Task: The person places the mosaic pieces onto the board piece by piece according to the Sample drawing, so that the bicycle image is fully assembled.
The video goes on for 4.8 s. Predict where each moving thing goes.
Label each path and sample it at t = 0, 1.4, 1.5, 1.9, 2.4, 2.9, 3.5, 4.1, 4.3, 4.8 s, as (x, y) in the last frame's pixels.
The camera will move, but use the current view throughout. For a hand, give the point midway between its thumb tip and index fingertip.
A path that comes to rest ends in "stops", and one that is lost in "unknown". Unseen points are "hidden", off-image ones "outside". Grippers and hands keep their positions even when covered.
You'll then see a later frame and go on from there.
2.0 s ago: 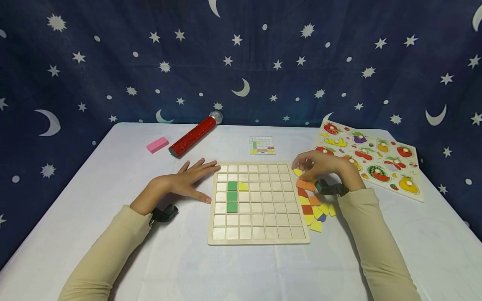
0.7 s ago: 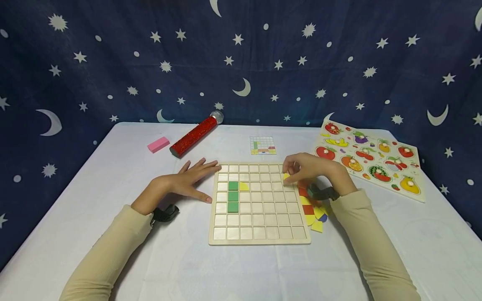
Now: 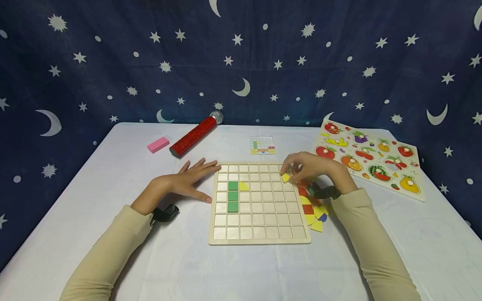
yellow quarter-circle mosaic piece: (285, 177) (260, 187) (254, 192) (238, 206) (225, 221) (225, 221) (219, 220) stops
right hand: (288, 179) (261, 191) (256, 196) (240, 210) (228, 225) (227, 226) (224, 226) (228, 224) (232, 216) (254, 191)

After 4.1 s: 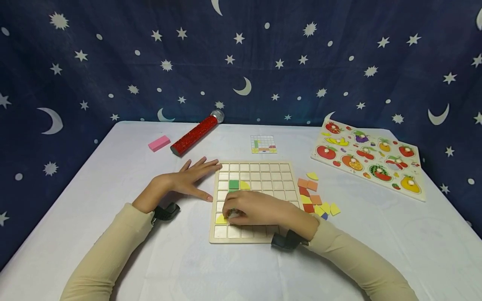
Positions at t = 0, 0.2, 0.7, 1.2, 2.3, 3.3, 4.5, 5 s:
yellow quarter-circle mosaic piece: (313, 176) (313, 176) (313, 176) (313, 176) (313, 176) (307, 173) (297, 172) (285, 174)
right hand: (229, 223) (233, 215) (255, 190) (275, 181) (315, 177) (309, 176) (299, 175) (287, 179)

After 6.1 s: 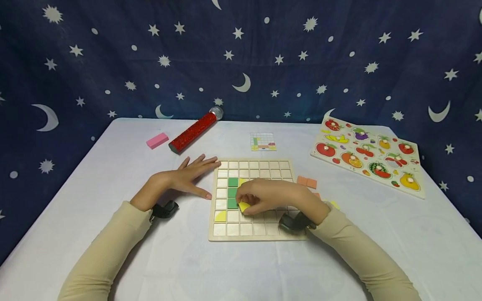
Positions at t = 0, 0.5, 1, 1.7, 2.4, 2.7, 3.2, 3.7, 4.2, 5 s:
yellow quarter-circle mosaic piece: (244, 207) (233, 215) stops
right hand: (245, 211) (234, 217) (235, 221) (243, 218) (267, 199) (286, 194) (305, 198) (307, 194) stops

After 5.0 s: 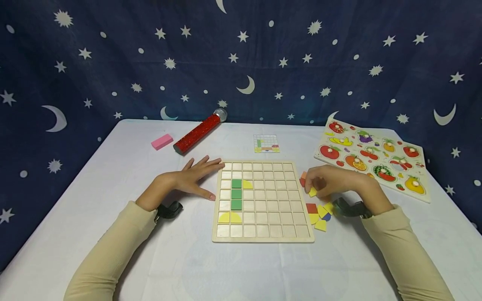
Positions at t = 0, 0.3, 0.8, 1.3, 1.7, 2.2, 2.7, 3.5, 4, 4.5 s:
yellow quarter-circle mosaic piece: (313, 192) (311, 191) (311, 191) (312, 191) (309, 190) (300, 190) (289, 197) (257, 213) (236, 223) (226, 228)
right hand: (314, 197) (312, 195) (311, 195) (312, 195) (310, 194) (302, 195) (291, 203) (258, 218) (237, 229) (226, 234)

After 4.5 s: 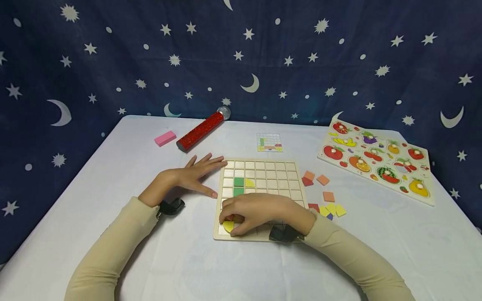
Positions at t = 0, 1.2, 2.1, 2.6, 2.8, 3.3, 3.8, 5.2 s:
yellow quarter-circle mosaic piece: (324, 212) (324, 212) (324, 212) (324, 212) (324, 212) (324, 212) (323, 209) (316, 196)
right hand: (228, 232) (226, 233) (244, 221) (277, 209) (290, 206) (314, 205) (323, 208) (316, 200)

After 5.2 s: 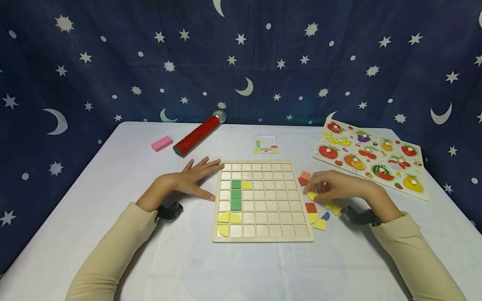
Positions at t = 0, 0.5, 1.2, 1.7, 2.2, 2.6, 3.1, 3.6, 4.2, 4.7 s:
yellow quarter-circle mosaic piece: (312, 196) (313, 196) (310, 195) (307, 196) (294, 204) (275, 209) (257, 218) (244, 228) (236, 230) (234, 229)
right hand: (312, 199) (315, 196) (311, 199) (308, 201) (296, 209) (276, 215) (258, 224) (244, 233) (237, 234) (234, 233)

